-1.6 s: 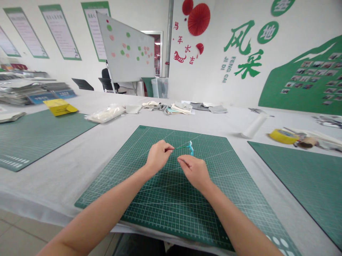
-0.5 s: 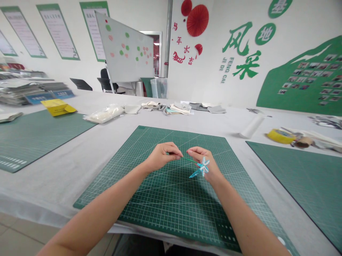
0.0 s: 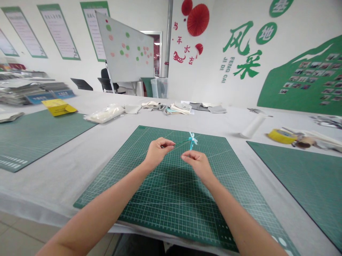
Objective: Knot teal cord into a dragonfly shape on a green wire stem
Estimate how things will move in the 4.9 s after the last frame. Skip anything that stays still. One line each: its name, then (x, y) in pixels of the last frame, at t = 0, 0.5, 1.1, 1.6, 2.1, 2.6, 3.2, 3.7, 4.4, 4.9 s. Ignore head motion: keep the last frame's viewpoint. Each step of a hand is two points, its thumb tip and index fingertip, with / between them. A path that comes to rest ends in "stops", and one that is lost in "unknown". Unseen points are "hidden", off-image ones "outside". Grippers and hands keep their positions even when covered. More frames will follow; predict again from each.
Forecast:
teal cord dragonfly on green wire stem: (191, 140) (189, 142) (189, 151) (189, 153) (191, 170) (204, 176) (200, 148) (193, 140) (191, 150) (193, 171)
left hand: (173, 147)/(174, 146) (171, 149)/(173, 148) (171, 151)/(174, 152) (171, 153)/(173, 156) (176, 157)/(180, 160) (182, 159)/(186, 161) (179, 152)/(182, 151) (175, 148)/(176, 147) (171, 149)/(175, 150) (177, 157)/(181, 160)
right hand: (182, 156)/(182, 160) (180, 160)/(177, 164) (181, 159)/(177, 162) (180, 160)/(177, 163) (188, 152)/(186, 155) (189, 151)/(189, 153) (183, 157)/(184, 159) (179, 160)/(178, 164) (182, 159)/(177, 158) (190, 150)/(188, 152)

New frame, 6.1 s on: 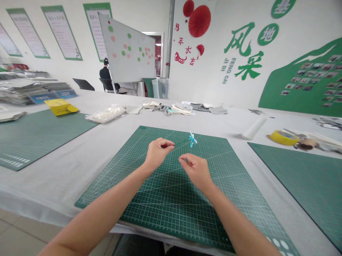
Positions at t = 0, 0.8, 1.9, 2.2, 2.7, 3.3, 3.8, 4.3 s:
teal cord dragonfly on green wire stem: (192, 139) (197, 155) (207, 176) (203, 153) (192, 142) (193, 152) (190, 174) (203, 181)
left hand: (173, 147)/(174, 146) (175, 152)/(178, 154) (183, 161)/(186, 163) (180, 154)/(182, 154) (174, 149)/(175, 148) (172, 152)/(174, 153) (175, 156)/(177, 159) (182, 163)/(183, 167)
right hand: (182, 160)/(179, 163) (185, 159)/(181, 159) (189, 153)/(189, 154) (184, 157)/(184, 159) (180, 161)/(178, 165) (183, 160)/(179, 163) (187, 155)/(184, 158) (189, 153)/(190, 155)

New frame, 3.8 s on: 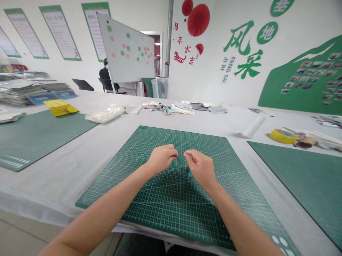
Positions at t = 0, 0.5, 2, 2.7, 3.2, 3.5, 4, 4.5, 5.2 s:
teal cord dragonfly on green wire stem: (190, 174) (203, 180) (192, 152) (202, 178) (203, 157) (193, 145) (192, 151) (196, 162) (201, 180)
left hand: (175, 156)/(177, 159) (182, 163)/(183, 166) (173, 151)/(175, 154) (181, 161)/(183, 165) (179, 154)/(179, 155) (173, 149)/(174, 149) (172, 151)/(173, 152) (174, 152)/(176, 155) (181, 162)/(183, 166)
right hand: (187, 155)/(184, 157) (189, 152)/(190, 154) (184, 158)/(180, 159) (189, 152)/(190, 154) (184, 158)/(185, 160) (180, 162)/(179, 165) (180, 162)/(178, 166) (184, 156)/(182, 159) (188, 153)/(189, 154)

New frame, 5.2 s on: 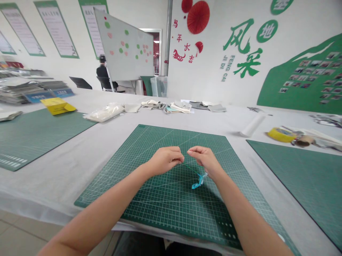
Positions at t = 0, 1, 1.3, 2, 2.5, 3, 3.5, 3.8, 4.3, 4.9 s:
teal cord dragonfly on green wire stem: (201, 178) (192, 137) (192, 137) (194, 150) (193, 161) (191, 172) (198, 177) (205, 173) (204, 157) (204, 157)
left hand: (181, 161)/(183, 165) (175, 147)/(174, 146) (173, 147)/(174, 146) (173, 151)/(176, 153) (173, 152)/(176, 155) (175, 156)/(179, 159) (178, 160)/(182, 164) (181, 159)/(184, 162) (179, 153)/(183, 152) (179, 154)/(185, 154)
right hand: (188, 151)/(188, 153) (182, 157)/(178, 160) (182, 158)/(178, 160) (183, 157)/(178, 157) (184, 156)/(180, 156) (187, 152)/(184, 153) (188, 151)/(188, 153) (188, 151)/(189, 153) (185, 155)/(186, 156) (184, 155)/(186, 157)

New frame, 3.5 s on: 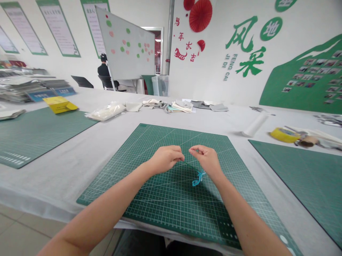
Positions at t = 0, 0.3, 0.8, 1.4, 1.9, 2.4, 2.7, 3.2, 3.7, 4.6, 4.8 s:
teal cord dragonfly on green wire stem: (199, 176) (207, 173) (206, 156) (206, 157) (201, 145) (202, 145) (201, 145) (197, 137) (195, 137) (197, 137) (200, 140)
left hand: (180, 159)/(184, 163) (183, 159)/(186, 161) (180, 153)/(185, 152) (181, 153)/(186, 154) (178, 150)/(182, 149) (180, 151)/(183, 149) (180, 150)/(182, 149) (181, 151)/(182, 148) (177, 147)/(180, 144) (175, 145)/(179, 143) (176, 147)/(182, 145)
right hand: (190, 150)/(190, 152) (190, 151)/(190, 153) (187, 154)/(188, 155) (186, 155)/(187, 156) (190, 153)/(187, 150) (183, 153)/(180, 153) (184, 153)/(184, 152) (184, 151)/(183, 154) (189, 149)/(187, 152) (189, 153)/(185, 141) (181, 153)/(180, 147)

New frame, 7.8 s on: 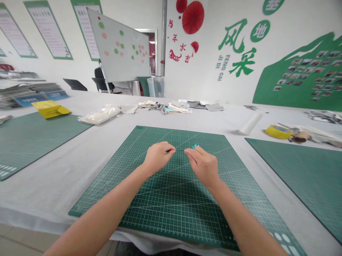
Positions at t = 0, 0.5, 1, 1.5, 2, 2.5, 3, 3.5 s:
teal cord dragonfly on green wire stem: (194, 147) (194, 170) (204, 180) (199, 143) (193, 140) (193, 147) (194, 169) (206, 174)
left hand: (173, 150)/(175, 153) (175, 159)/(176, 163) (179, 166)/(181, 168) (175, 147)/(176, 150) (172, 146)/(173, 147) (173, 149)/(174, 152) (176, 158)/(179, 163) (179, 162)/(182, 165)
right hand: (189, 153)/(185, 153) (187, 153)/(185, 155) (187, 156)/(186, 157) (180, 156)/(181, 158) (179, 159)/(175, 162) (184, 157)/(179, 158) (190, 151)/(186, 153) (188, 154)/(188, 156)

